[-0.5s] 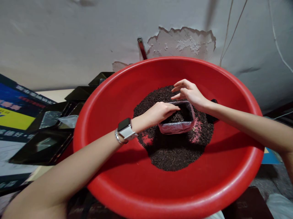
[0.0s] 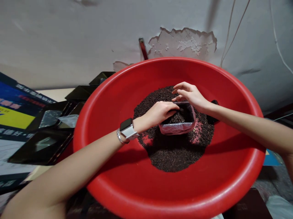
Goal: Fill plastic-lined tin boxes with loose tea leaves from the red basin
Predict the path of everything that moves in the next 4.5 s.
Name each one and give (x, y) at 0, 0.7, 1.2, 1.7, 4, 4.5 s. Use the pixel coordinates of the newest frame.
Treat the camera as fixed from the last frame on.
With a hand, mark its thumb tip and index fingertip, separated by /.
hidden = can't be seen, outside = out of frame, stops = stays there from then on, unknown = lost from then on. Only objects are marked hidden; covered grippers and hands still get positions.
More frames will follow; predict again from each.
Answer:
clear plastic liner bag: (177, 126) (177, 125) (177, 125) (177, 125) (178, 120) (174, 109)
left hand: (174, 111)/(179, 110) (173, 103)/(174, 103) (177, 103)/(173, 98) (177, 102)/(176, 100) (169, 104)/(165, 110) (163, 96)/(158, 93)
right hand: (178, 93)/(175, 89) (178, 94)/(173, 88) (177, 98)/(170, 88) (178, 98)/(172, 89) (183, 110)/(186, 108) (184, 92)/(187, 89)

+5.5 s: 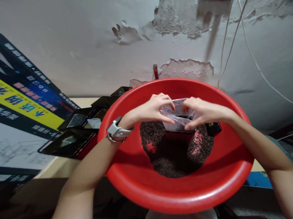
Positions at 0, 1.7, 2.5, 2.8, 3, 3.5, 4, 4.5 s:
red rectangular tea tin: (178, 133) (178, 133) (182, 135) (183, 136) (183, 136) (183, 136) (183, 136) (185, 136)
clear plastic liner bag: (178, 116) (182, 124) (188, 127) (183, 126) (183, 126) hidden hidden hidden
black tin lid with gold emblem: (213, 127) (213, 127) (197, 115) (190, 110) (184, 106) (182, 122) stops
left hand: (176, 122)/(173, 112) (186, 120)/(184, 116) (190, 127)/(187, 129) (183, 109)/(182, 111) (171, 95)/(172, 96) (185, 132)/(186, 113) (181, 138)/(186, 114) (180, 138)/(183, 111)
right hand: (185, 128)/(184, 115) (183, 116)/(181, 115) unknown

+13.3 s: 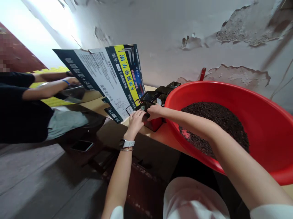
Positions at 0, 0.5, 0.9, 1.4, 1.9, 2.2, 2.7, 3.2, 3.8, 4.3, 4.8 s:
red rectangular tea tin: (151, 119) (149, 110) (205, 98) (219, 125) (220, 127) (220, 126) (214, 128) (214, 127) (215, 130) (215, 126) (216, 126)
black tin lid with gold emblem: (144, 109) (146, 98) (203, 73) (231, 113) (228, 113) (229, 112) (224, 115) (220, 114) (217, 120) (218, 118) (250, 131)
left hand: (143, 120)/(147, 114) (152, 109)/(151, 107) unknown
right hand: (148, 120)/(150, 115) (151, 111)/(155, 108) (212, 97)/(207, 95) (227, 120)/(226, 117) (228, 120)/(229, 121) (229, 119)/(228, 118) (226, 122)/(225, 122) (228, 123)/(226, 125) (219, 128)/(220, 127) (216, 119)/(213, 118) (244, 122)/(244, 121)

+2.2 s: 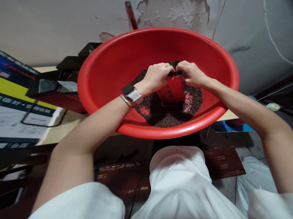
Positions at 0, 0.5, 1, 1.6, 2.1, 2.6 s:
red rectangular tea tin: (171, 89) (167, 93) (165, 92) (168, 95) (166, 91) (167, 90)
black tin lid with gold emblem: (173, 68) (171, 74) (165, 73) (164, 82) (163, 80) (200, 82)
left hand: (172, 77)/(172, 74) (171, 81)/(172, 79) (164, 86)/(164, 83) (161, 77)/(165, 78) (161, 72)/(155, 81) (164, 78)/(161, 83)
right hand: (176, 76)/(176, 75) (176, 81)/(176, 82) (178, 82)/(177, 85) (171, 91)/(172, 89) (165, 82)/(163, 82) (195, 75)/(195, 73)

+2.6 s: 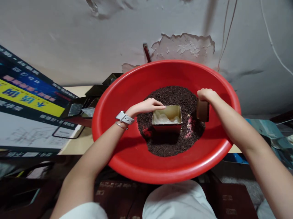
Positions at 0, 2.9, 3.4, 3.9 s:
red rectangular tea tin: (167, 120) (172, 120) (172, 124) (171, 121)
black tin lid with gold emblem: (203, 110) hidden (191, 116) (191, 116)
left hand: (165, 108)/(164, 110) (164, 107)/(167, 108) (161, 100)/(159, 103) (162, 107)/(162, 108)

